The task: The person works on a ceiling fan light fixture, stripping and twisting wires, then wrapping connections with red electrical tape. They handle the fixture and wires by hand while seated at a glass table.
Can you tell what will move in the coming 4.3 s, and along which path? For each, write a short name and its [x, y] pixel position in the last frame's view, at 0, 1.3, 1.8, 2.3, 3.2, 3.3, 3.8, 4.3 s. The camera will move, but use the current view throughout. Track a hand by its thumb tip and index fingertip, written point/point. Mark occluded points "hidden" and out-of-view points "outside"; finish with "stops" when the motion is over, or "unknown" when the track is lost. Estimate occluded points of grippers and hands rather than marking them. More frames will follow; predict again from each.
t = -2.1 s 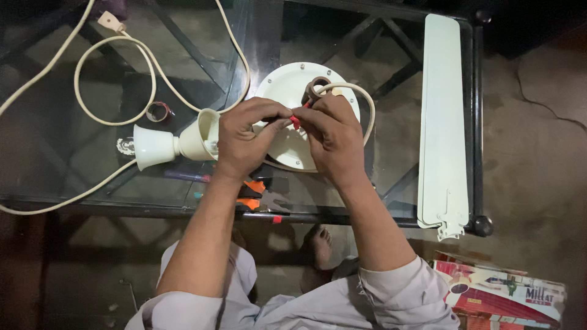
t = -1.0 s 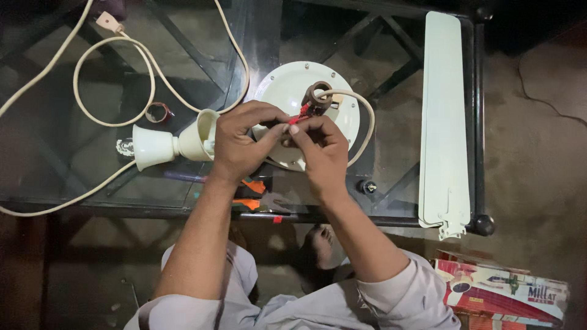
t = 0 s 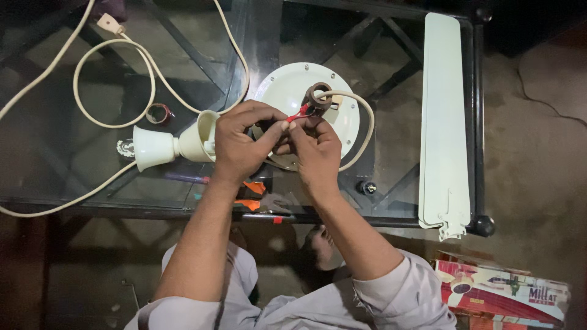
right hand: [294, 124]/[292, 124] [299, 117]/[293, 125] [300, 116]/[291, 124] [298, 117]/[291, 123] [295, 123]/[293, 106] [296, 124]/[293, 109] [298, 126]/[300, 116] [299, 131]/[295, 120]

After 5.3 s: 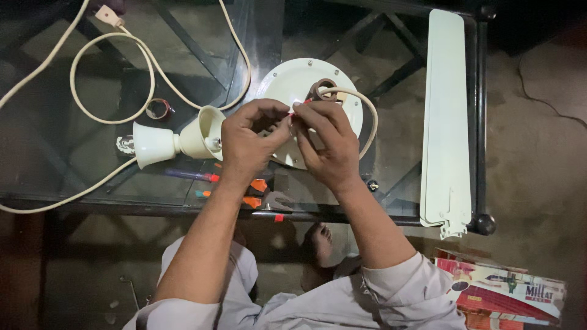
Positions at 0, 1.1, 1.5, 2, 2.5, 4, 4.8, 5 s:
left hand: [288, 120]/[284, 109] [292, 127]/[288, 112] [293, 125]/[287, 114] [295, 122]/[285, 114] [287, 128]/[284, 109] [282, 125]/[287, 107] [303, 122]/[275, 91] [304, 118]/[275, 88]
right hand: [297, 128]/[298, 107] [296, 125]/[298, 110] [297, 124]/[296, 109] [295, 122]/[295, 103] [299, 122]/[295, 108] [340, 148]/[349, 138] [349, 126]/[368, 99] [351, 123]/[366, 97]

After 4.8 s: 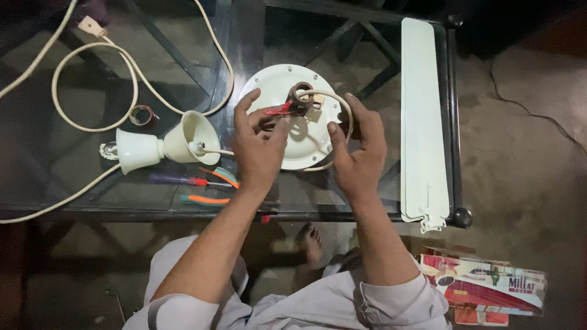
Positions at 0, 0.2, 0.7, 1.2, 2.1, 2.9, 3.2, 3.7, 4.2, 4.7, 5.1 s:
red-taped fan wires: [277, 111] [277, 111] [277, 111] [278, 110] [288, 105] [283, 106] stops
left hand: [286, 123]/[258, 94] [287, 120]/[257, 91] [286, 114]/[278, 108] [286, 118]/[259, 103] [284, 127]/[286, 108] stops
right hand: [330, 125]/[346, 98] [331, 122]/[344, 96] [339, 131]/[360, 110] [314, 132]/[338, 99] [326, 111]/[316, 80] [320, 104]/[318, 72] [323, 103]/[314, 84] [304, 114]/[312, 80] [309, 118]/[316, 81] [325, 95]/[314, 81] [321, 88]/[314, 73]

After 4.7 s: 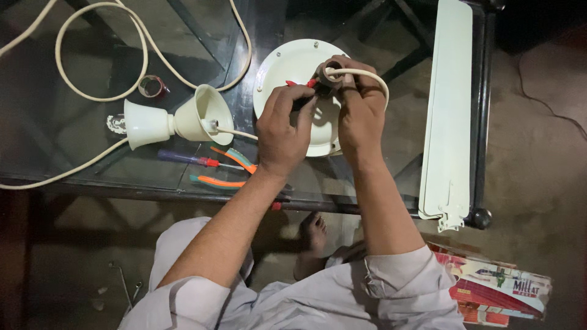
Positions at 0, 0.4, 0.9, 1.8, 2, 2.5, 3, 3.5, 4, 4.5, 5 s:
right hand: [347, 78]/[338, 62] [344, 69]/[338, 53] [346, 75]/[337, 68] [350, 59]/[342, 71] [351, 60]/[343, 74] [351, 62]/[345, 72] [351, 62]/[343, 71] stops

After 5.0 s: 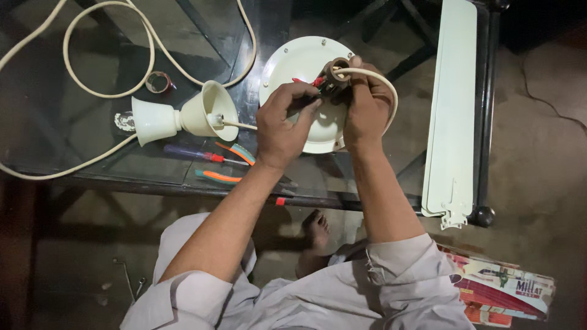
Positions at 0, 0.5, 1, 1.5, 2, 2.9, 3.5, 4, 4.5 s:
right hand: [358, 62]/[341, 69] [365, 62]/[335, 72] [360, 78]/[342, 76] [324, 128]/[345, 97] [327, 92]/[343, 60] [337, 87]/[342, 64] [331, 88]/[344, 60] [334, 109]/[354, 72] [320, 103]/[319, 88]

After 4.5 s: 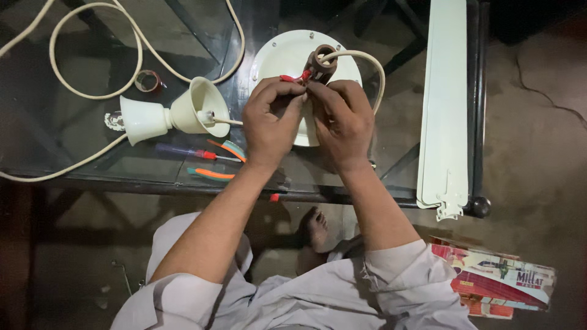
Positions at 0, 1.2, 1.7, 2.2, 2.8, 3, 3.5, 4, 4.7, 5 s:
left hand: [303, 97]/[300, 89] [299, 104]/[283, 92] [302, 105]/[299, 92] [297, 106]/[300, 94] [298, 98]/[286, 94] [296, 95]/[274, 91] [296, 92]/[275, 83] [294, 93]/[280, 88] [296, 103]/[292, 93] [291, 98]/[287, 87]
right hand: [315, 98]/[312, 83] [312, 99]/[311, 88] [311, 98]/[309, 86] [310, 100]/[308, 88] [310, 100]/[308, 88] [310, 101]/[306, 89] [317, 97]/[312, 101] [308, 88]/[308, 101] stops

